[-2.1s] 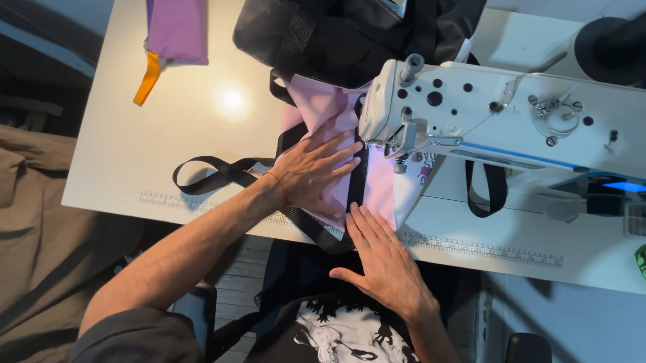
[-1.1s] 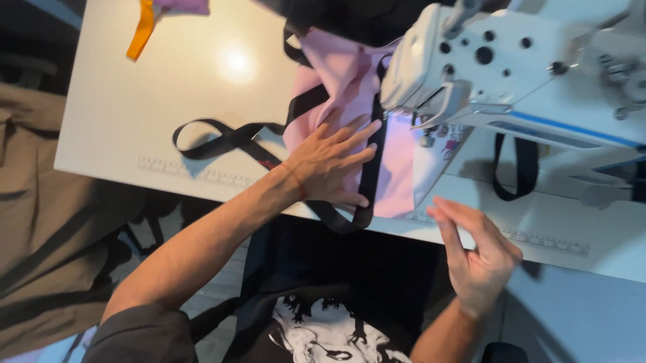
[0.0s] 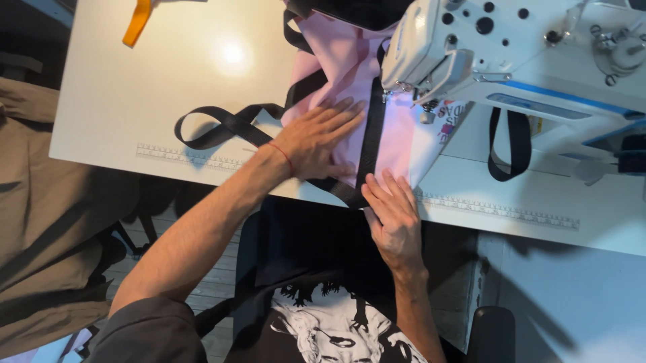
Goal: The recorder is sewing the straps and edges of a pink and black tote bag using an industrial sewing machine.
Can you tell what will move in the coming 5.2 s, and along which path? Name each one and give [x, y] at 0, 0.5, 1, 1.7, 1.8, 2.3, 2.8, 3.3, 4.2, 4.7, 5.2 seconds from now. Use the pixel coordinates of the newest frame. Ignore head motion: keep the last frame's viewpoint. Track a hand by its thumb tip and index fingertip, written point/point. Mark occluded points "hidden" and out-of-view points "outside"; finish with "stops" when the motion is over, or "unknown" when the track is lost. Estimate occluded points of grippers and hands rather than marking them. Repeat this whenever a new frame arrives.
pink and black tote bag: [353, 66] [353, 60] [351, 62] [353, 48] [354, 47] [350, 46] [351, 40] [353, 30] [356, 29] [358, 23] [352, 27]
left hand: [350, 169]/[362, 113] [361, 180]/[366, 118] [363, 185]/[370, 107] [362, 183]/[371, 101] [361, 182]/[371, 100] [359, 183]/[370, 99] [362, 178]/[369, 94] [366, 167]/[371, 81] [370, 147]/[376, 63] [372, 141]/[376, 57] [353, 190]/[361, 163]
right hand: [372, 205]/[365, 186] [369, 213]/[363, 195] [504, 187]/[525, 175] [524, 166]/[563, 151] [523, 167]/[563, 152] [525, 168]/[580, 154] [525, 169]/[576, 156] [529, 171]/[578, 158] [527, 174]/[574, 162] [524, 178]/[572, 165] [430, 174]/[438, 157]

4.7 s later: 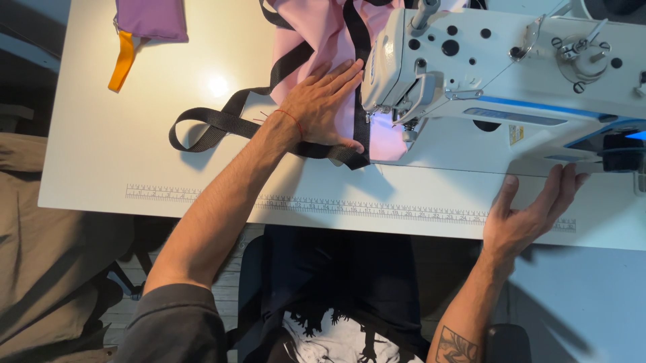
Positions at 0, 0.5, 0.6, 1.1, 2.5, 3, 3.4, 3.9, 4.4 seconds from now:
pink and black tote bag: [336, 40] [329, 46] [327, 48] [324, 48] [320, 43] [320, 33] [320, 31] [321, 32] [319, 38]
left hand: [358, 152]/[356, 71] [342, 201]/[348, 175] [337, 201]/[349, 173] [311, 135]/[314, 131] [351, 150]/[352, 95] [352, 149]/[354, 90] [351, 146]/[355, 86] [352, 145]/[356, 79] [351, 141]/[357, 78]
right hand: [509, 179]/[555, 164] [416, 181]/[422, 165] [377, 179]/[376, 157] [361, 175]/[356, 156] [355, 181]/[353, 161] [505, 185]/[533, 169] [498, 181]/[545, 164] [498, 184]/[543, 170] [495, 189]/[542, 174]

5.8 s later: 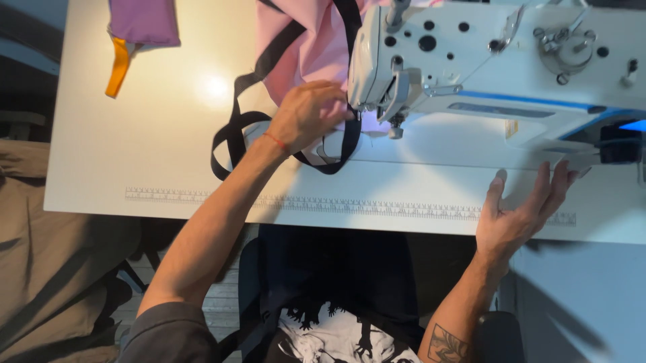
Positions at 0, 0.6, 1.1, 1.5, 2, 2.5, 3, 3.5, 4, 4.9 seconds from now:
pink and black tote bag: [318, 35] [317, 41] [321, 42] [321, 43] [322, 44] [322, 44] [347, 21] outside [248, 39] [209, 195]
left hand: [351, 115]/[343, 114] [359, 141]/[357, 95] [360, 137]/[359, 90] [359, 135]/[362, 86] [360, 136]/[360, 84] [360, 136]/[361, 82] [298, 73]/[281, 57] [301, 38]/outside [290, 186]/[272, 181] [364, 336]/[340, 311]
right hand: [499, 182]/[543, 166] [499, 187]/[539, 171] [498, 189]/[537, 173] [499, 189]/[538, 174] [499, 190]/[538, 175] [498, 190]/[539, 177] [414, 170]/[427, 151] [402, 139]/[395, 125] [389, 114]/[384, 112] [377, 182]/[381, 168]

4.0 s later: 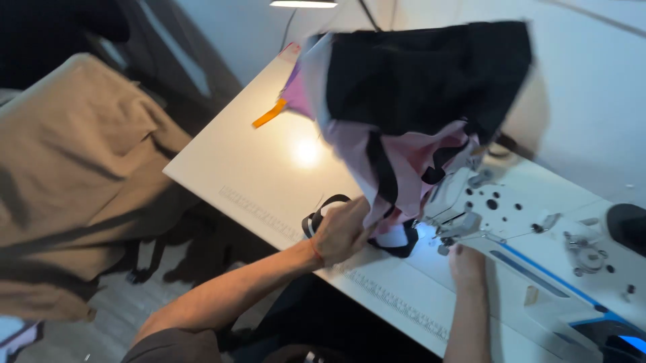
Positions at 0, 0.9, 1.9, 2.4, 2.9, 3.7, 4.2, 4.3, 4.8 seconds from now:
pink and black tote bag: [409, 121] [320, 199] [311, 189] [315, 183] [305, 180] [312, 175] stops
left hand: [372, 228]/[363, 217] outside/[367, 349] [410, 266]/[434, 217] [409, 272]/[436, 216] [411, 269]/[431, 221] [410, 267]/[430, 218] [411, 265]/[429, 215] stops
right hand: [457, 226]/[453, 222] [439, 266]/[448, 257] [415, 280]/[427, 259] [414, 276]/[440, 257] [476, 328]/[496, 311] outside outside outside outside

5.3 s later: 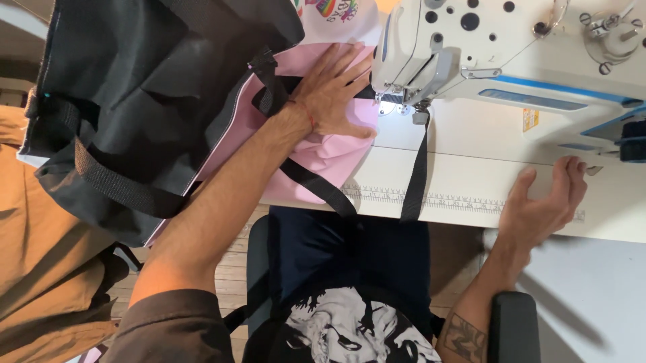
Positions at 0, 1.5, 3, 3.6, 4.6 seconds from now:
right hand: [531, 178]/[560, 160] [532, 169]/[591, 154] [539, 171]/[564, 152] [534, 172]/[604, 156] [536, 174]/[567, 156]

